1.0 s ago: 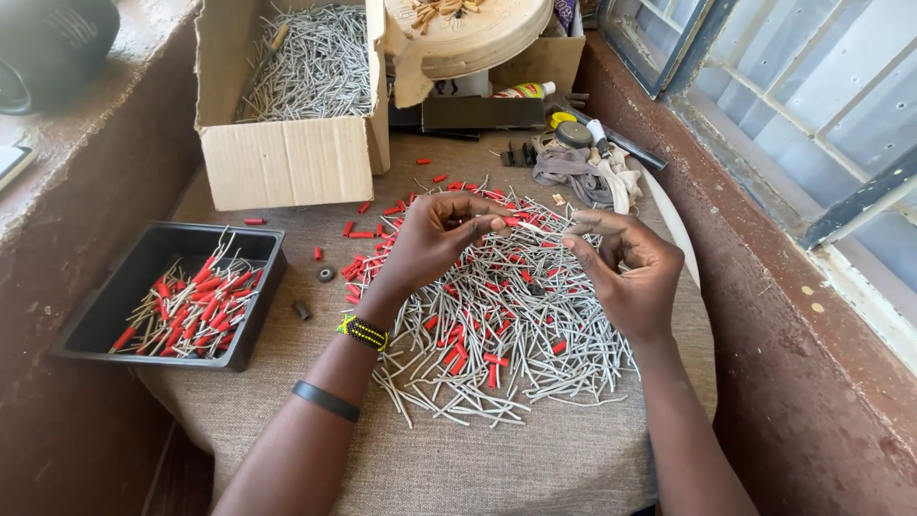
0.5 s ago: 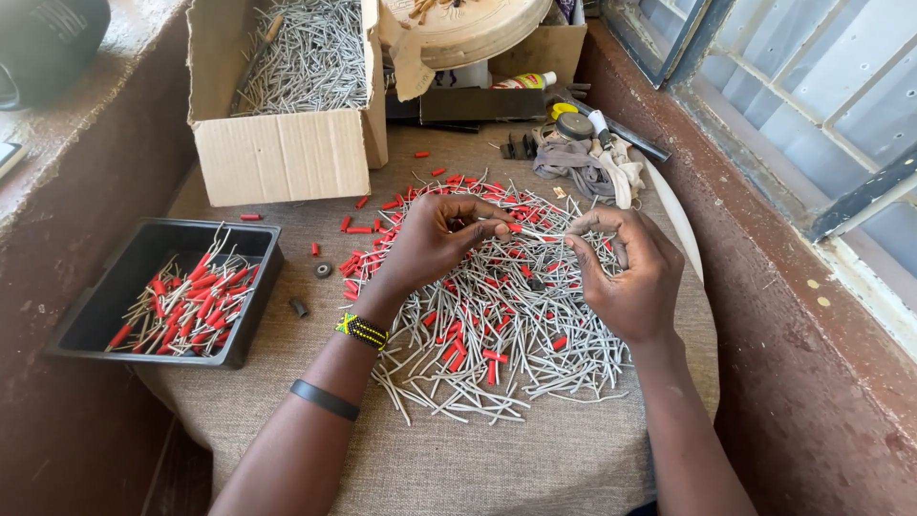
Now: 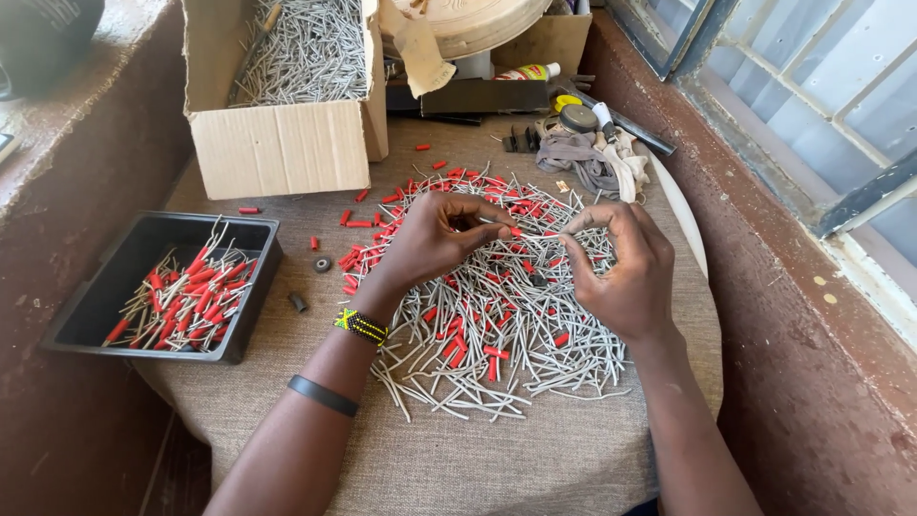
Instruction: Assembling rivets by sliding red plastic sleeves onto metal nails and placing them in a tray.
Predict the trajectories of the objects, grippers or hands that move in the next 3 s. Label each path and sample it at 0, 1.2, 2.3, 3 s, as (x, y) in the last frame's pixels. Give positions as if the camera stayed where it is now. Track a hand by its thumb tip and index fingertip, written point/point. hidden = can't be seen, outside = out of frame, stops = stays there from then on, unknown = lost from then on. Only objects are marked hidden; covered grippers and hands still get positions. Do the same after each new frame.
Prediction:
red plastic sleeve: (514, 232) (540, 235) (371, 182) hidden
thin grey metal nail: (545, 238) (554, 240) (395, 185) hidden
left hand: (513, 233)/(520, 224) (540, 242)/(545, 228) (361, 168)/(360, 182) (238, 224)/(289, 162)
right hand: (564, 227)/(573, 230) (566, 237)/(585, 240) (594, 227)/(581, 226) (555, 256)/(547, 250)

